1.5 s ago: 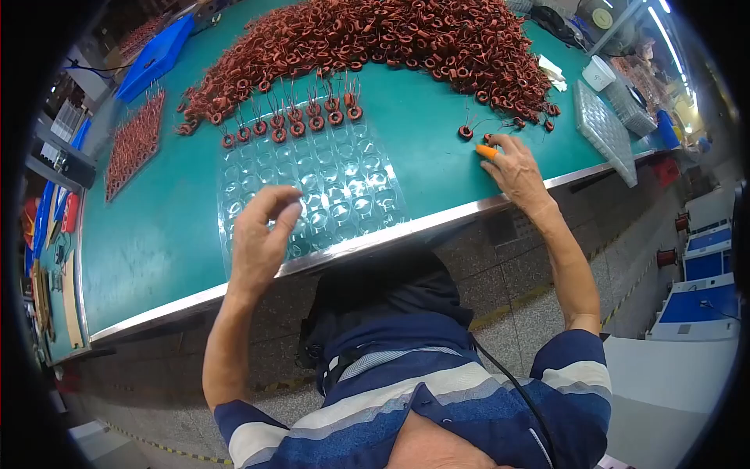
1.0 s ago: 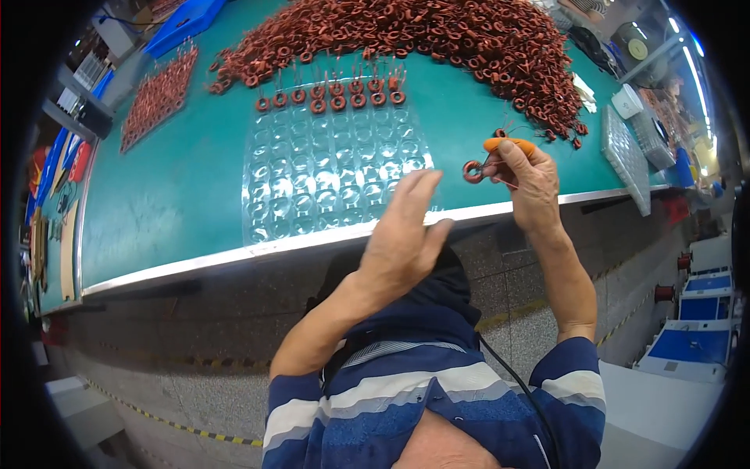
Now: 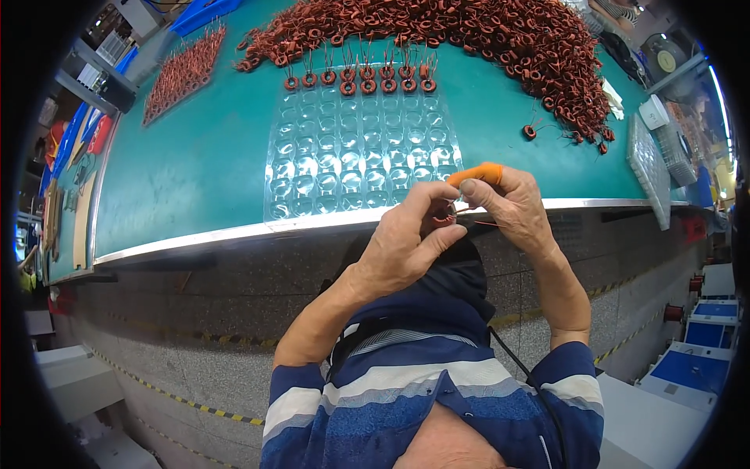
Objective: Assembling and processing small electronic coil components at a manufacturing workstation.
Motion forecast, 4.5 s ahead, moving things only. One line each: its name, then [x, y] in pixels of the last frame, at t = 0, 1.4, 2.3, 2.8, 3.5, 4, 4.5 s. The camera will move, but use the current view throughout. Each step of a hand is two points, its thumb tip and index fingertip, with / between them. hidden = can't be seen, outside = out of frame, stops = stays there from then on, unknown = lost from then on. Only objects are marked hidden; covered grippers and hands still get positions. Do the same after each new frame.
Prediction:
copper-wound ring coil: [444, 213] [429, 202] [438, 210] [433, 209] [438, 219] [441, 217] [431, 211]
left hand: [459, 231]/[453, 191] [445, 217]/[445, 185] [432, 199]/[442, 203] [428, 203]/[443, 200] [444, 236]/[443, 211] [449, 234]/[449, 215] [433, 212]/[444, 199]
right hand: [463, 185]/[455, 179] [481, 225]/[469, 197] [484, 190]/[467, 189] [483, 188]/[467, 184] [459, 199]/[449, 213] [464, 207]/[459, 215] [450, 201]/[448, 175]

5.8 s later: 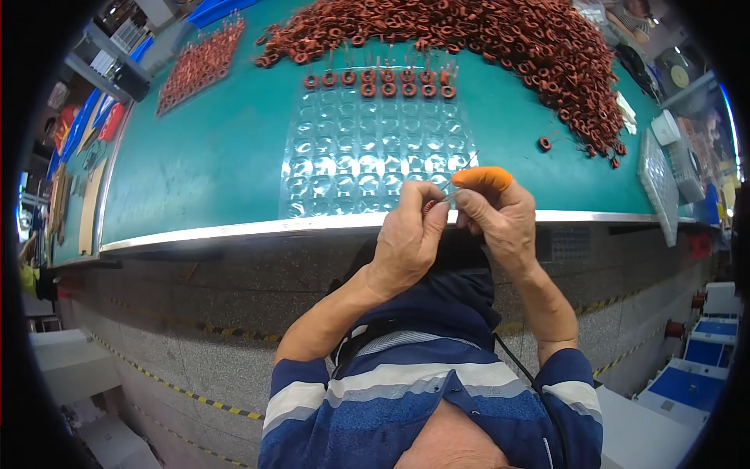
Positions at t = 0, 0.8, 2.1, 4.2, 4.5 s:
copper-wound ring coil: [432, 206] [344, 89] [350, 91] stops
copper-wound ring coil: [544, 143] [544, 143] [460, 189] [424, 195] [438, 207]
left hand: [442, 203]/[435, 197] [406, 184]/[397, 166] [448, 165]/[468, 173] [439, 207]/[442, 186] [436, 201]/[446, 199]
right hand: [459, 194]/[457, 179] [348, 75]/[352, 65] [486, 196]/[484, 166] [487, 181]/[471, 186] [483, 187]/[476, 181]

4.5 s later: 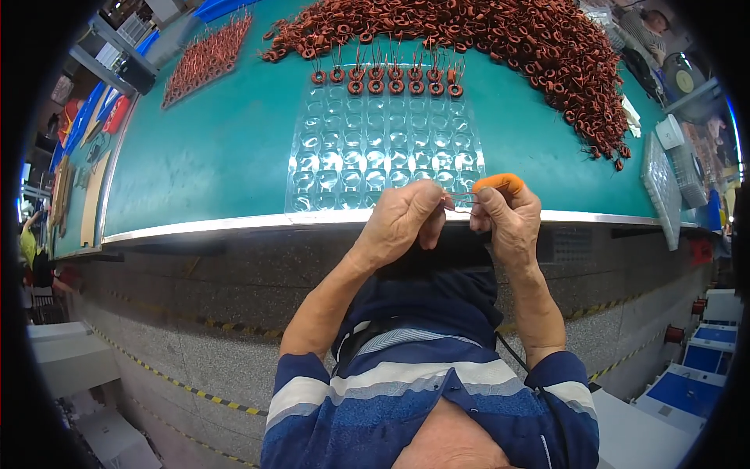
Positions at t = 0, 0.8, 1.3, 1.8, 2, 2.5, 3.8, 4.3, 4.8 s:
copper-wound ring coil: [443, 202] [455, 205] [448, 217] [444, 217] [437, 211] [433, 204] [344, 86] [337, 89] [337, 89]
copper-wound ring coil: hidden hidden hidden hidden hidden hidden hidden [456, 158] [438, 194]
left hand: [441, 196]/[451, 194] [460, 206]/[455, 185] [438, 230]/[442, 219] [451, 229]/[446, 205] [442, 219]/[445, 193] [436, 204]/[444, 202] [338, 81]/[334, 73] [461, 170]/[455, 144] [454, 207]/[454, 173]
right hand: [488, 184]/[481, 178] [486, 194]/[470, 205] [464, 208]/[458, 214] [470, 200]/[464, 207] [465, 199]/[457, 198] [461, 185]/[453, 171] [592, 137]/[594, 129] [488, 150]/[482, 139] [466, 171]/[452, 163]

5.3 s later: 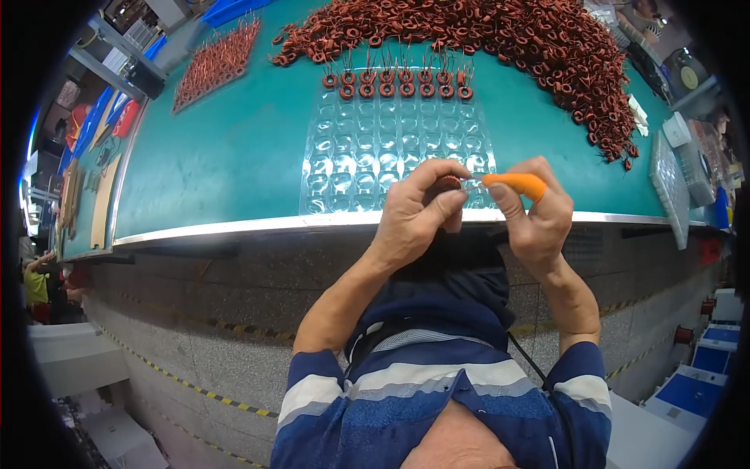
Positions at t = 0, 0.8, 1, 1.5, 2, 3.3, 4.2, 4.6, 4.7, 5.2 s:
copper-wound ring coil: [449, 184] [451, 184] [458, 190] [443, 193] [447, 207] [465, 218] [450, 211] [384, 165] [320, 125] [326, 94]
left hand: [462, 192]/[463, 173] [468, 195]/[470, 173] [472, 203]/[475, 180] [459, 199]/[464, 188] [463, 212]/[467, 203] [464, 232]/[474, 207] [460, 212]/[466, 199] [382, 152]/[386, 149] [330, 119]/[330, 115] [325, 88]/[323, 86]
right hand: [488, 189]/[493, 180] [484, 191]/[477, 179] [494, 190]/[491, 181] [510, 186]/[494, 173] [493, 192]/[480, 192] [486, 202]/[474, 210] [481, 200]/[474, 183] [543, 159]/[540, 148] [575, 151]/[584, 140] [602, 151]/[608, 142]

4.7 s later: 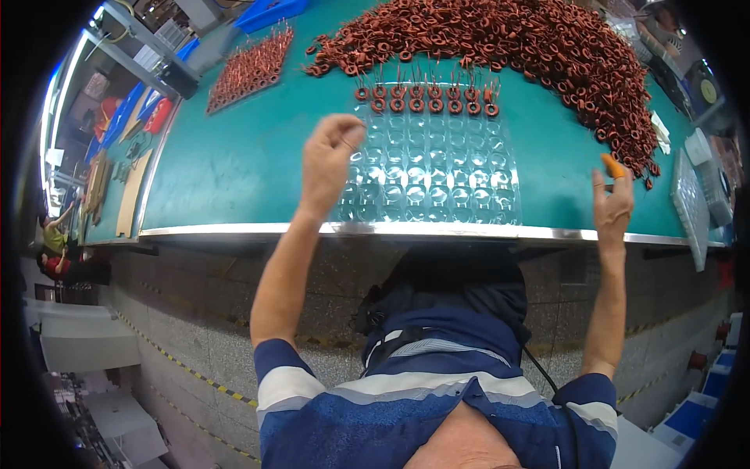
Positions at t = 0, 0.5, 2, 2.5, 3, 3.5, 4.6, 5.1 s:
copper-wound ring coil: [353, 137] [359, 107] stops
copper-wound ring coil: hidden hidden [483, 190] [487, 198] [467, 208] [461, 205] [449, 216] [480, 232]
left hand: [362, 132]/[363, 128] [358, 102]/[356, 99] [485, 205]/[479, 199] [494, 212]/[496, 191] [478, 221]/[483, 194] [474, 220]/[476, 193] [456, 214]/[466, 210] [472, 247]/[479, 224]
right hand: [596, 171]/[605, 159] [624, 170]/[630, 162] [506, 175]/[496, 164] [506, 210]/[507, 200] [514, 197]/[499, 193] [500, 212]/[490, 206] [508, 201]/[508, 184] [496, 212]/[484, 224]

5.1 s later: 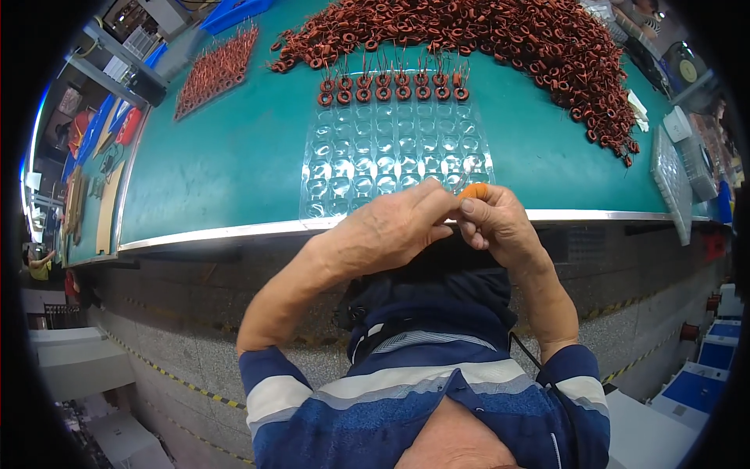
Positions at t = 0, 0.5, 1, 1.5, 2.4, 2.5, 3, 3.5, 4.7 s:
copper-wound ring coil: [451, 215] [447, 215] [442, 215] [443, 213] [433, 225] [430, 218] [448, 174] [464, 112] [464, 112]
left hand: [444, 230]/[448, 207] [428, 229]/[429, 217] [444, 218]/[440, 200] [448, 213]/[457, 197] [443, 221]/[443, 219] [438, 216]/[439, 216] [440, 199]/[421, 170] [450, 222]/[451, 181] [426, 226]/[422, 196]
right hand: [465, 194]/[454, 206] [450, 206]/[446, 212] [459, 209]/[456, 204] [465, 199]/[467, 183] [480, 186]/[461, 199] [486, 173]/[470, 173] [468, 159]/[464, 148] [481, 90]/[480, 63] [566, 113]/[569, 97]

